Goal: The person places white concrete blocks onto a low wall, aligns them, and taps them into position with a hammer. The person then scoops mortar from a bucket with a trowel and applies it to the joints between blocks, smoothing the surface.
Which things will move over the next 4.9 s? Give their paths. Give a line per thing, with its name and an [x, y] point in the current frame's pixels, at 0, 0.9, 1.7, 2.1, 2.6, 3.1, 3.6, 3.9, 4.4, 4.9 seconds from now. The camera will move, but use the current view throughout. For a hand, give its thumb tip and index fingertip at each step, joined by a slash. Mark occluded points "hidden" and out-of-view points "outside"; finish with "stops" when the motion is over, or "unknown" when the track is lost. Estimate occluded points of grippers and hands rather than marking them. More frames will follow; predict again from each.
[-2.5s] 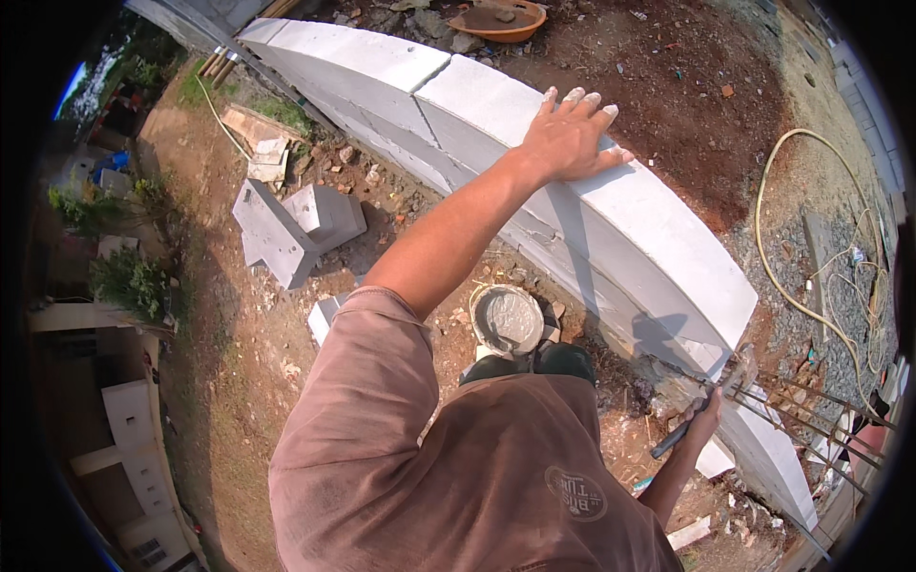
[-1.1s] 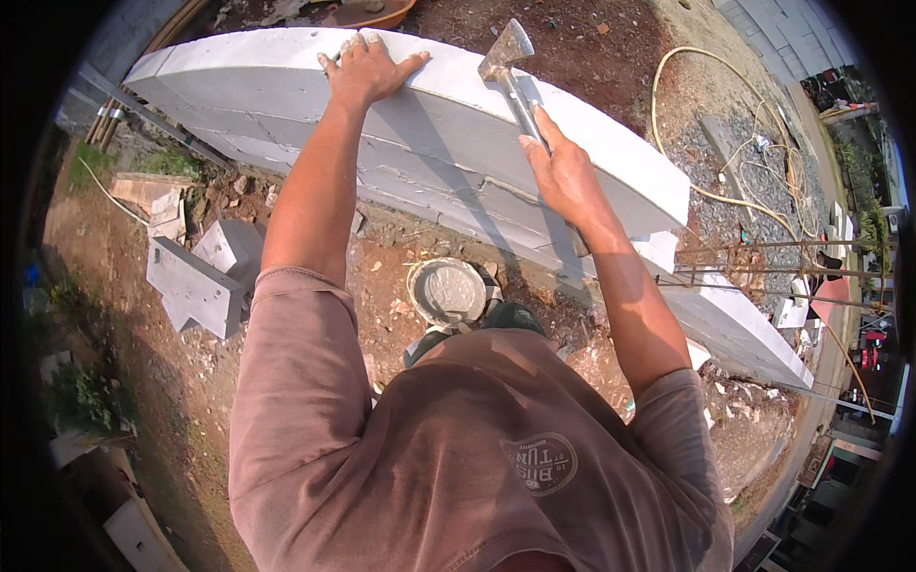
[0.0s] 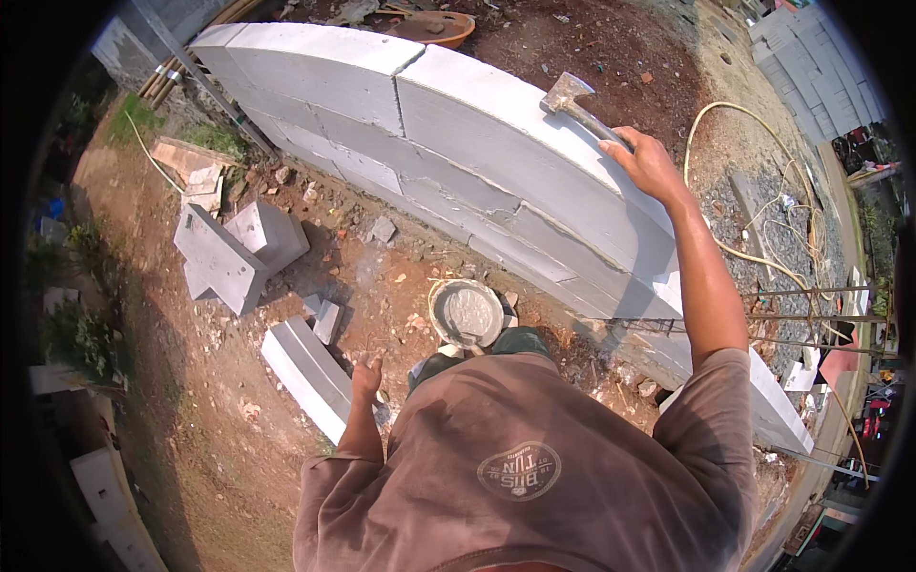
metal hatchet-style hammer: [591, 122] [627, 162] stops
wooden-handled trowel: [471, 342] [471, 342] [471, 342] [471, 342] [467, 353] [464, 363] [539, 332] [596, 289] [529, 246] [397, 169]
left hand: [379, 358]/[366, 354] [351, 370]/[348, 372] [359, 262]/[359, 261] [285, 312]/[279, 312] [282, 339]/[276, 337] [300, 331]/[292, 325] [298, 298]/[295, 293] [283, 246]/[283, 246] [250, 238]/[249, 237] [241, 240]/[241, 242]
right hand: [606, 146]/[614, 140] [612, 260]/[620, 240] [517, 373]/[521, 378] [481, 366]/[489, 369] [470, 384]/[476, 375] [469, 395]/[472, 396] [518, 338]/[516, 338] [561, 274]/[562, 281] [476, 218]/[478, 226] [343, 152]/[348, 161]

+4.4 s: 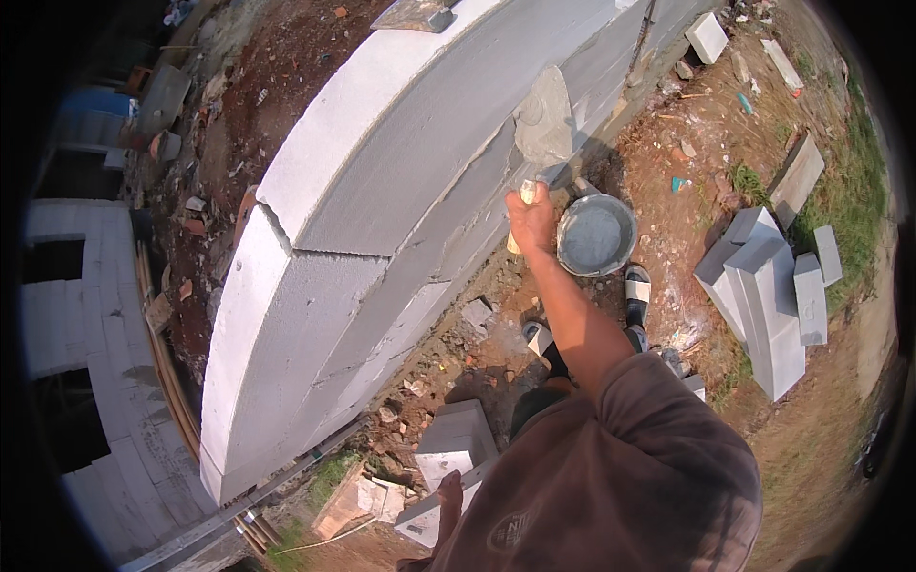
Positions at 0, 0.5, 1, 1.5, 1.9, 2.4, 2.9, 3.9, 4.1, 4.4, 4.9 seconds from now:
wooden-handled trowel: [538, 146] [403, 302] [574, 268] [636, 222] [659, 228] [647, 230] [748, 210] stops
round mortar bucket: [594, 236] [594, 236] [594, 236] [594, 236] [594, 236] [594, 236] [597, 236] [625, 216] [660, 211] [712, 204] [723, 222]
left hand: [457, 474]/[454, 473] [458, 486]/[459, 485] [477, 459]/[481, 459] [485, 406]/[484, 406] [482, 442]/[480, 442] [515, 470]/[513, 470] [485, 454]/[482, 458] [515, 389]/[507, 394] [540, 403]/[529, 409] [534, 405]/[523, 409] [550, 396]/[533, 406]
right hand: [512, 193]/[521, 193] [389, 355]/[401, 349] [555, 314]/[560, 313] [627, 277]/[622, 273] [656, 264]/[659, 265] [649, 262]/[650, 257] [575, 295]/[579, 276] [626, 213]/[634, 229] [670, 206]/[675, 221] [718, 201]/[724, 213] [734, 222]/[738, 230]

